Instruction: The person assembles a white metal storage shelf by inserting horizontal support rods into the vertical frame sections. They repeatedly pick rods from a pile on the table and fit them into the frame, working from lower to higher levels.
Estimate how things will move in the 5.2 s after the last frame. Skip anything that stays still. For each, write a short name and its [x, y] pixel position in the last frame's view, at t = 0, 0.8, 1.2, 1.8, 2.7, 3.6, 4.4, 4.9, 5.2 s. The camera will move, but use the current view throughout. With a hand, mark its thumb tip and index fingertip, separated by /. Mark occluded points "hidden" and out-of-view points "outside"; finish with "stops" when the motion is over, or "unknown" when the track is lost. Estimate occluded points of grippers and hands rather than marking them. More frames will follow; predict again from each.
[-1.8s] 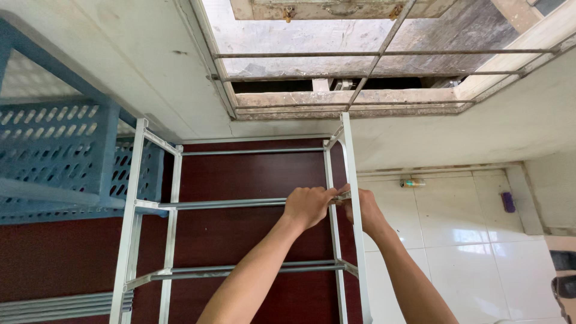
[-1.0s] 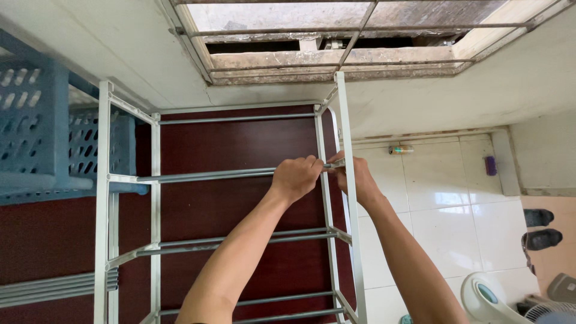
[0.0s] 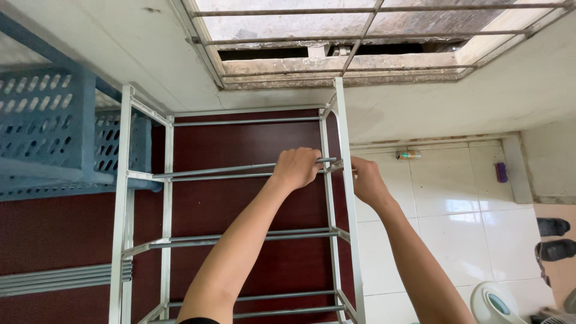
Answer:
grey metal rod: [245, 167] [252, 171] [266, 171] [270, 169] [273, 172] [273, 172] [278, 172] [274, 164] [277, 164]
left hand: [320, 165]/[315, 164] [195, 171]/[195, 164] [165, 196]/[166, 181] [168, 186]/[157, 164] [162, 188]/[151, 166] [155, 187]/[141, 162] [167, 189]/[158, 166] stops
right hand: [344, 174]/[340, 165] [223, 163]/[214, 152] [191, 180]/[187, 172] [199, 182]/[197, 180] [203, 184]/[205, 177] [202, 188]/[207, 175] [211, 176]/[209, 176] [205, 178]/[210, 175] [212, 176]/[214, 174]

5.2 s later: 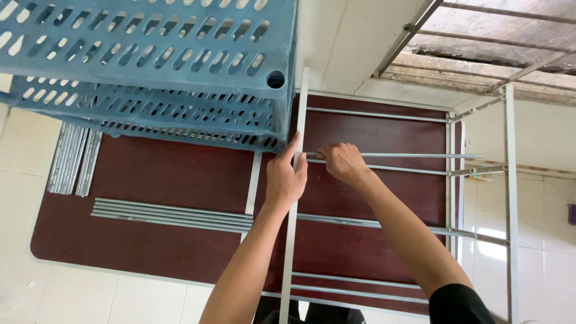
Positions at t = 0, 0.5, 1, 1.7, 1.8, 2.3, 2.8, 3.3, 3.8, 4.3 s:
grey metal rod: [392, 155] [395, 156] [396, 162] [394, 150] [369, 159] [393, 227] [281, 269] [150, 240] [172, 209] [190, 208]
left hand: [304, 154]/[299, 131] [304, 155]/[298, 133] [305, 155]/[299, 132] [312, 169]/[288, 137] [300, 172]/[273, 143] [288, 213]/[286, 190] [181, 268]/[158, 254] [84, 243]/[77, 234] [142, 211]/[148, 205] [164, 212]/[167, 203]
right hand: [322, 154]/[322, 153] [322, 158]/[327, 153] [333, 154]/[332, 154] [330, 148]/[327, 139] [324, 159]/[311, 147] [292, 219]/[295, 214] [324, 274]/[333, 261] [225, 246]/[232, 233] [220, 215]/[218, 209] [233, 213]/[233, 206]

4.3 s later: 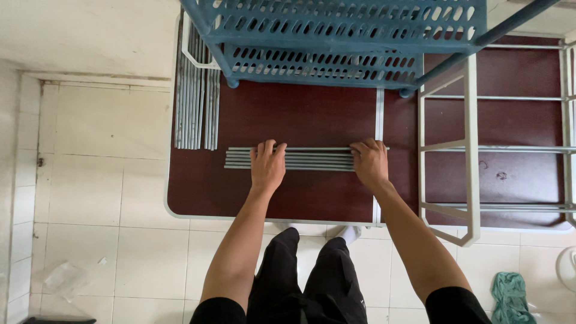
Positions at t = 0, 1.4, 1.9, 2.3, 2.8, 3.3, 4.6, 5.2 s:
grey metal rod: [309, 148] [295, 162] stops
grey metal rod: [531, 148] [531, 148] [531, 148] [531, 148] [531, 148] [531, 148] [480, 148] [476, 149]
left hand: [283, 154]/[283, 145] [431, 167]/[427, 144] [482, 181]/[478, 150] [453, 153]/[446, 127] [444, 138]/[439, 112] [518, 152]/[519, 129] [557, 155]/[548, 153] [550, 156]/[537, 155]
right hand: [354, 151]/[352, 145] [473, 160]/[471, 147] [506, 172]/[506, 149] [490, 176]/[499, 151] [492, 163]/[493, 142] outside outside outside

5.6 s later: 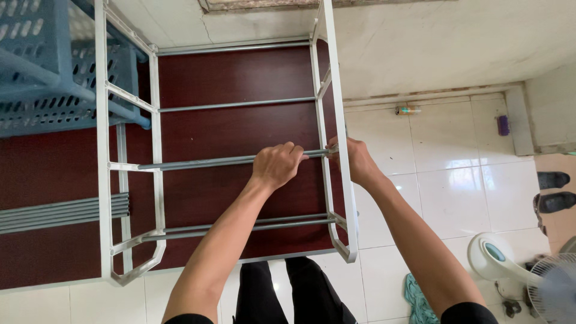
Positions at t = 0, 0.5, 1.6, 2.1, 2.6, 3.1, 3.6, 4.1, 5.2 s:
left hand: [307, 155]/[293, 158] [307, 154]/[291, 166] [313, 153]/[305, 152] [313, 148]/[304, 149] [312, 147]/[298, 158] [307, 150]/[306, 148] [310, 149]/[309, 148] [310, 142]/[303, 148] [315, 149]/[302, 150]

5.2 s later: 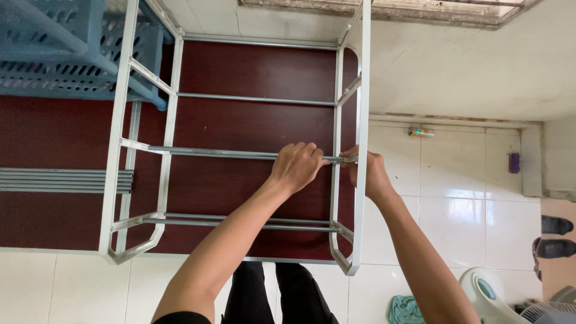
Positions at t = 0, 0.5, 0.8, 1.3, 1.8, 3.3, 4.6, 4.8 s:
grey metal rod: [245, 154] [241, 158] [240, 157] [248, 150] [245, 155] [278, 127] [268, 138] [266, 136]
left hand: [329, 159]/[315, 158] [326, 159]/[322, 160] [333, 160]/[318, 160] [330, 149]/[317, 157] [292, 160]/[293, 142] [159, 113]/[148, 87] [150, 112]/[138, 84] [150, 112]/[139, 86]
right hand: [353, 164]/[344, 156] [355, 167]/[345, 160] [354, 166]/[345, 160] [352, 171]/[349, 160] [336, 130]/[331, 120] [201, 134]/[202, 131] [201, 142]/[204, 135] [197, 134]/[197, 132]

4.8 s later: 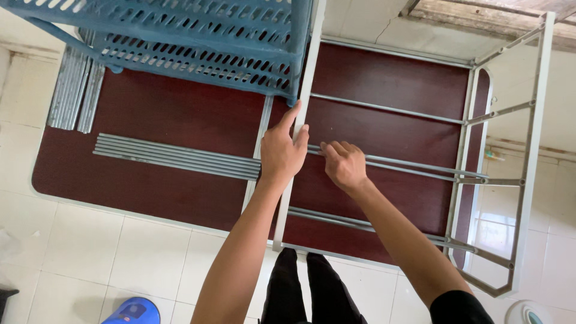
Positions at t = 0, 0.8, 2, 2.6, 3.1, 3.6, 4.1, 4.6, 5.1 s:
grey metal rod: [396, 162] [393, 161] [422, 148] [442, 147] [336, 137] [171, 134] [195, 145] stops
left hand: [306, 128]/[299, 102] [306, 129]/[298, 105] [305, 135]/[297, 110] [346, 150]/[359, 114] [238, 148]/[233, 146] [152, 138]/[153, 130] [194, 147]/[203, 143] [208, 148]/[205, 138] [211, 150]/[206, 137]
right hand: [322, 149]/[323, 146] [321, 155]/[327, 146] [372, 125]/[373, 126] [360, 147]/[359, 140] [380, 138]/[385, 126] [226, 139]/[228, 131] [239, 153]/[239, 149] [239, 149]/[243, 142] [231, 150]/[236, 138]

